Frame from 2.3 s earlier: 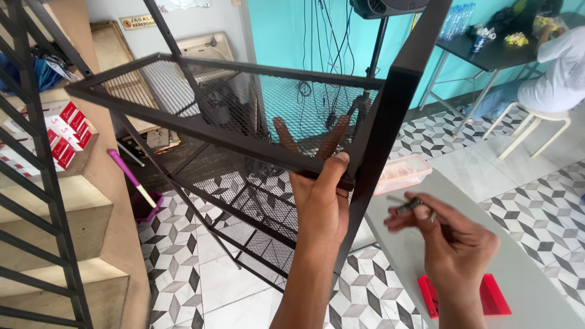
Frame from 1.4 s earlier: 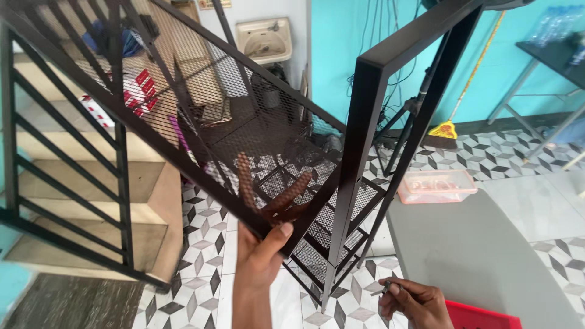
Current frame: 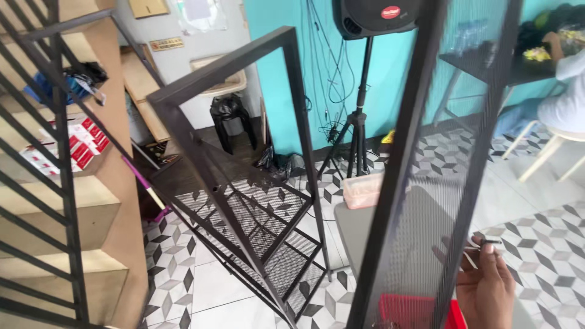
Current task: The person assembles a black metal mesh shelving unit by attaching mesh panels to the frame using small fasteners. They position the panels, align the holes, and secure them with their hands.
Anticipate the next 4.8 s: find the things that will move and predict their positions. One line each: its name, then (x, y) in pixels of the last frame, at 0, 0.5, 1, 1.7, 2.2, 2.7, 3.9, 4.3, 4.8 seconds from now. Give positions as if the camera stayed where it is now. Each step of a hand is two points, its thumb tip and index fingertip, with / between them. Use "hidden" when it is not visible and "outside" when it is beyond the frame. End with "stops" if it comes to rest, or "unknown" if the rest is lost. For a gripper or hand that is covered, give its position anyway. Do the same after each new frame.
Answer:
black mesh shelf panel: (434, 174) (472, 229) (452, 247) (419, 222) (389, 217) stops
small silver hex key: (470, 258) hidden hidden (442, 328) outside outside (394, 316) hidden hidden
small black screw: (492, 242) (481, 279) (472, 271) (456, 320) (436, 321) (421, 321) (392, 313) hidden hidden
left hand: outside/(343, 290) outside/(373, 324) outside (354, 278)/(365, 267) (343, 265)/(350, 254) (337, 257)/(342, 249) outside/(364, 318) (373, 327)/(361, 299) (372, 322)/(364, 294)
right hand: (489, 250)/(474, 242) (480, 288)/(466, 281) (473, 273)/(461, 267) (459, 326)/(448, 323) (439, 325)/(429, 323) (424, 321)/(415, 324) (395, 313)/(392, 315) outside outside

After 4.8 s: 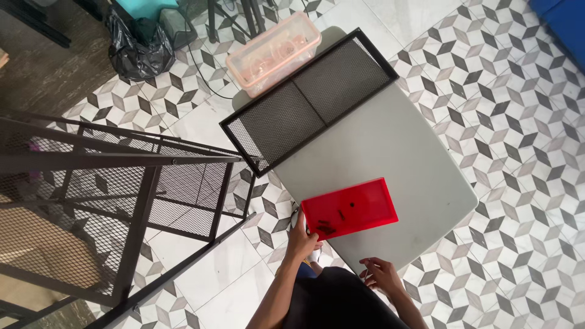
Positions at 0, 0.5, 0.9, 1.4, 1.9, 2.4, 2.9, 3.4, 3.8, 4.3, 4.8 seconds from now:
black metal shelving rack: (91, 206) (91, 206) (91, 206) (91, 206) (91, 206) (91, 206) (72, 195) (42, 205) (32, 224) (42, 241) (33, 244)
red plastic tray: (349, 209) (300, 119) (301, 109) (350, 205) (371, 229) stops
small silver hex key: hidden hidden hidden hidden hidden (319, 259) (227, 305) (181, 297) (190, 291) (219, 279) (208, 299)
left hand: (315, 233)/(302, 204) (270, 154)/(250, 125) (268, 143)/(252, 113) (318, 228)/(304, 197) (319, 259)/(303, 230) (209, 289)/(208, 273) (142, 268)/(146, 243) (94, 280)/(92, 256) (90, 298)/(84, 278) (140, 281)/(145, 262) (174, 267)/(204, 257)
right hand: (366, 259)/(359, 262) (358, 243)/(352, 246) (352, 239)/(346, 242) (361, 256)/(356, 257) (362, 264)/(356, 269) (330, 251)/(324, 255) (218, 293)/(215, 292) (188, 273)/(180, 280) (191, 269)/(182, 274) (222, 272)/(218, 276) (205, 291)/(205, 293)

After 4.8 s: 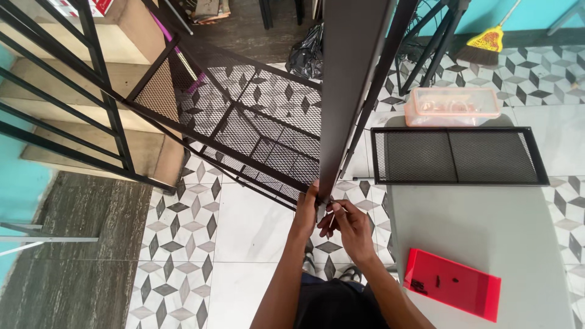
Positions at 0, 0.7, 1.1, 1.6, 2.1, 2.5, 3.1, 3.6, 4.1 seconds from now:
black metal shelving rack: (238, 110) (233, 99) (229, 98) (226, 101) (224, 104) (231, 111) (218, 122) (200, 149) (197, 148)
small silver hex key: (331, 214) (322, 204) (320, 205) (322, 207) (324, 211) (327, 212) (333, 206) (339, 189) (336, 188)
left hand: (314, 180)/(327, 192) (310, 175)/(326, 195) (310, 180)/(326, 193) (311, 178)/(326, 193) (311, 181)/(325, 194) (300, 178)/(306, 172) (225, 158)/(207, 142) (233, 182)/(240, 171) (307, 165)/(321, 179)
right hand: (338, 204)/(327, 210) (325, 199)/(315, 209) (326, 202)/(317, 209) (323, 208)/(313, 214) (321, 213)/(316, 219) (324, 215)/(315, 212) (331, 215)/(321, 208) (339, 195)/(325, 196) (335, 194)/(324, 198)

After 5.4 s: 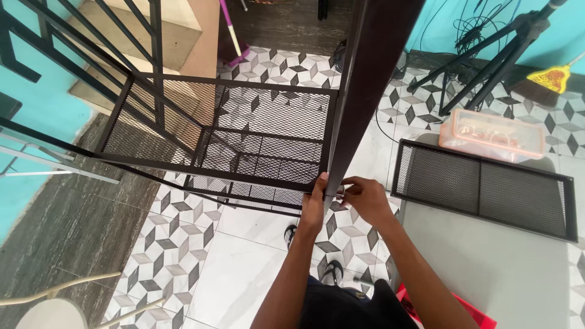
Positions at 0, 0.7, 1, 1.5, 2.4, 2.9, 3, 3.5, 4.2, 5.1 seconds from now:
right hand: (343, 197)/(340, 189) (348, 186)/(340, 183) (353, 193)/(346, 190) (349, 186)/(342, 186) (343, 187)/(341, 185) (345, 170)/(338, 170) (344, 176)/(343, 175) (343, 203)/(346, 193) (346, 210)/(344, 198) (356, 207)/(350, 194)

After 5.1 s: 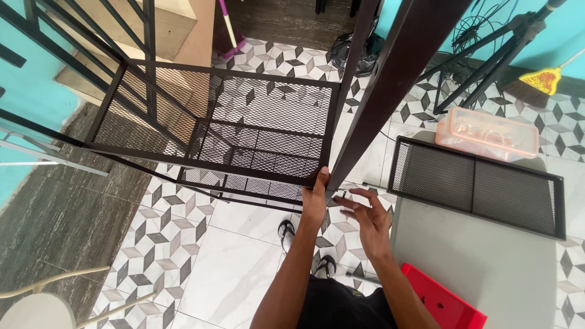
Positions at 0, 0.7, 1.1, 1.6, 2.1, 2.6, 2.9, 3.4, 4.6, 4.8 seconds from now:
small silver hex key: (344, 195) (345, 186) (344, 194) (348, 182) (345, 187) (344, 192) (344, 190) (351, 193) (352, 186) (353, 188)
right hand: (357, 206)/(351, 194) (347, 179)/(350, 165) (344, 204)/(339, 201) (354, 168)/(344, 180) (352, 184)/(341, 186) (346, 185)/(346, 199) (344, 188)/(343, 199) (361, 193)/(345, 201) (358, 184)/(347, 185) (351, 179)/(352, 180)

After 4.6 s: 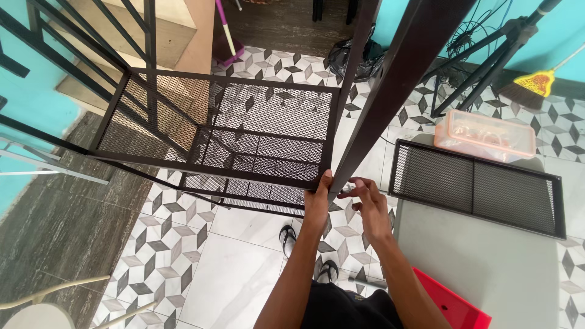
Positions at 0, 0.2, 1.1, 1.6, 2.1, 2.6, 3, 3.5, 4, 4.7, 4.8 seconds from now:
small silver hex key: (351, 186) (351, 188) (348, 192) (351, 189) (350, 199) (347, 197) (355, 198) (368, 231) (407, 303) hidden hidden
small black screw: (343, 192) (345, 192) (343, 191) (345, 193) (343, 195) (341, 195) (347, 194) (359, 228) (401, 294) (429, 325) (429, 325)
left hand: (328, 172)/(335, 183) (328, 171)/(335, 180) (328, 174)/(332, 182) (328, 174)/(333, 185) (327, 176)/(332, 182) (328, 176)/(332, 184) (325, 177)/(330, 182) (355, 239)/(353, 227) (402, 295)/(405, 292) (388, 328)/(394, 326) (375, 319)/(381, 318)
right hand: (357, 184)/(346, 186) (350, 180)/(350, 180) (347, 200)/(347, 196) (352, 183)/(351, 177) (349, 207)/(353, 190) (345, 201)/(344, 193) (359, 200)/(355, 195) (372, 232)/(367, 227) (416, 305)/(410, 302) outside outside

